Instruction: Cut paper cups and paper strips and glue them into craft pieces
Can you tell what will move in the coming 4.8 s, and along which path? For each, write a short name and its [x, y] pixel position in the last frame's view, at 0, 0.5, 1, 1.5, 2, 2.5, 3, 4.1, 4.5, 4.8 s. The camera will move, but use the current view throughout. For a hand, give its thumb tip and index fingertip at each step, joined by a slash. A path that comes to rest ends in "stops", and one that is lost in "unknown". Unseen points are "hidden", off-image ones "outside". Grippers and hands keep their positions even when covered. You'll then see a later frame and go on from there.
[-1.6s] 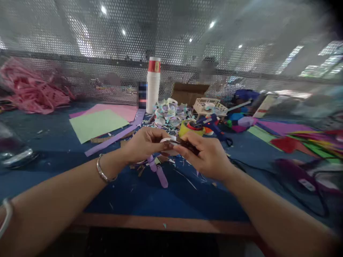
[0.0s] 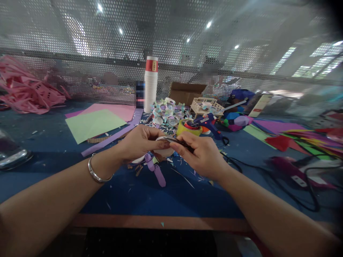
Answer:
white paper cup-bottom disc: [164, 142] [165, 143] [165, 143] [165, 142] [148, 131] [146, 136] [150, 138] stops
small dark scissors: [181, 143] [181, 143] [186, 132] [184, 133] [181, 141] [175, 158] [176, 160] [180, 162] stops
left hand: [175, 146]/[171, 149] [178, 147]/[169, 151] [174, 142]/[170, 144] [169, 134]/[168, 136] [154, 124]/[151, 128] [147, 133]/[146, 135] [136, 126]/[137, 127] [158, 136]/[157, 135] [151, 133]/[150, 133] [152, 142]/[150, 132]
right hand: [171, 146]/[183, 152] [171, 145]/[181, 152] [177, 133]/[181, 139] [174, 135]/[176, 141] [169, 143]/[178, 147] [171, 162]/[178, 162] [172, 166]/[180, 165] [176, 167]/[183, 166] stops

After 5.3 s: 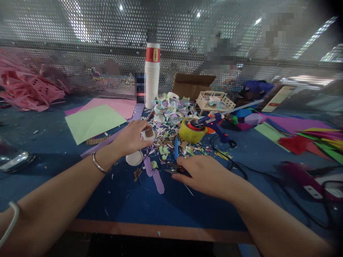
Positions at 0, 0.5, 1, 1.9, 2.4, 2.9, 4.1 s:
white paper cup-bottom disc: [148, 136] [153, 134] [158, 140] [150, 141] stops
small brown cardboard piece: [148, 133] [152, 132] [158, 138] [150, 137] [146, 136] [152, 126] [157, 133]
blue hot glue gun: [214, 124] [214, 124] [214, 124] [214, 124] [214, 124] [213, 122] [198, 125]
left hand: [152, 142]/[151, 131] [154, 139]/[154, 134] [160, 145]/[159, 132] [155, 145]/[154, 141] [154, 139]/[151, 138] [152, 130]/[150, 124] [159, 136]/[160, 136]
right hand: [175, 174]/[183, 171] [174, 174]/[182, 173] [174, 171]/[181, 169] [177, 162]/[183, 161] [212, 125]/[220, 126] [206, 128]/[217, 130] [192, 136]/[207, 141]

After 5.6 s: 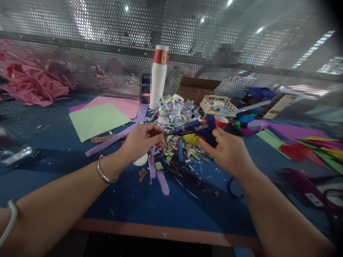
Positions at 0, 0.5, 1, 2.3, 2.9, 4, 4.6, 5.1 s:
small brown cardboard piece: [164, 134] [165, 133] [164, 132] [160, 128] [155, 124] [173, 153] [175, 155] hidden
blue hot glue gun: [205, 128] [218, 122] [230, 123] [218, 135] stops
short rounded purple paper strip: [163, 183] [163, 183] [163, 183] [163, 183] [163, 184] [181, 147] stops
left hand: [166, 139]/[166, 135] [166, 133]/[165, 132] [165, 132]/[164, 132] [160, 129]/[160, 127] [156, 126]/[156, 124] [174, 153]/[167, 150] [179, 163]/[171, 151] [183, 159]/[174, 156]
right hand: [199, 139]/[216, 146] [211, 133]/[226, 137] [221, 131]/[234, 135] [169, 171]/[169, 172] [164, 186]/[161, 173] [184, 144]/[189, 144] stops

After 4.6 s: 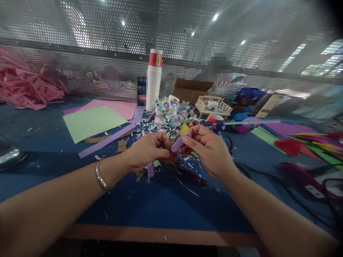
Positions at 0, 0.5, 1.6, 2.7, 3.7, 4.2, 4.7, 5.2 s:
small dark scissors: [188, 175] [188, 175] [188, 175] [188, 175] [184, 172] [189, 162] [188, 147] [186, 144]
short rounded purple paper strip: [180, 143] [180, 144] [161, 120] [163, 160] stops
long purple paper strip: [108, 141] [108, 141] [108, 141] hidden [121, 126] [147, 141] [153, 150] [162, 145]
left hand: [177, 158]/[169, 146] [181, 153]/[172, 150] [162, 126]/[160, 131] [150, 132]/[148, 135] [132, 113]/[130, 114] [156, 132]/[153, 127] [165, 139]/[161, 136] [166, 136]/[164, 134]
right hand: [182, 136]/[187, 138] [180, 138]/[186, 139] [186, 136]/[187, 134] [176, 159]/[180, 161] [188, 177]/[190, 173] [186, 168]/[193, 167] [181, 151]/[190, 152] [175, 146]/[181, 146]

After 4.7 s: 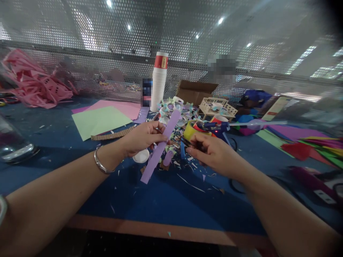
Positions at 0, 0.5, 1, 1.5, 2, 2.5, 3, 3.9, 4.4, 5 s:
small dark scissors: [194, 146] [192, 142] [193, 145] [195, 135] [191, 142] [192, 140] [192, 143] stops
long purple paper strip: [161, 146] [169, 141] [169, 131] [162, 124] [158, 120] [159, 120] [163, 126] [161, 126] [164, 130] [168, 134]
left hand: [170, 138]/[166, 135] [171, 135]/[169, 133] [173, 134]/[171, 133] [170, 130]/[170, 130] [166, 127]/[169, 128] [171, 129]/[171, 130] [180, 138]/[182, 137] [176, 135]/[174, 136] [179, 139]/[179, 139] [180, 142]/[181, 142]
right hand: [185, 150]/[195, 151] [181, 145]/[186, 145] [179, 149]/[184, 152] [189, 135]/[189, 144] [181, 145]/[184, 146] [183, 144]/[186, 145] [183, 147]/[187, 148] [184, 146]/[190, 151] stops

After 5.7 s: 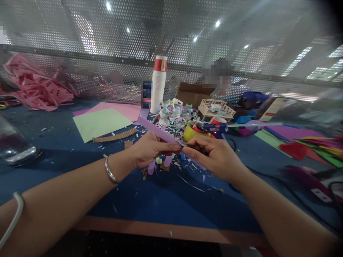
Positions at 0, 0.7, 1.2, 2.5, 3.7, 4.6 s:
small dark scissors: [192, 146] [192, 146] [192, 147] [194, 145] [204, 133] [192, 136]
long purple paper strip: [170, 140] [174, 143] [178, 147] [182, 147] [152, 129] [182, 132]
left hand: [183, 148]/[181, 148] [185, 149]/[183, 148] [184, 150]/[183, 149] [183, 145]/[182, 145] [173, 129]/[174, 125] [187, 151]/[181, 156]
right hand: [183, 150]/[188, 154] [184, 149]/[189, 155] [183, 149]/[188, 155] [184, 148]/[189, 154] [197, 132]/[200, 141] [182, 141]/[183, 143]

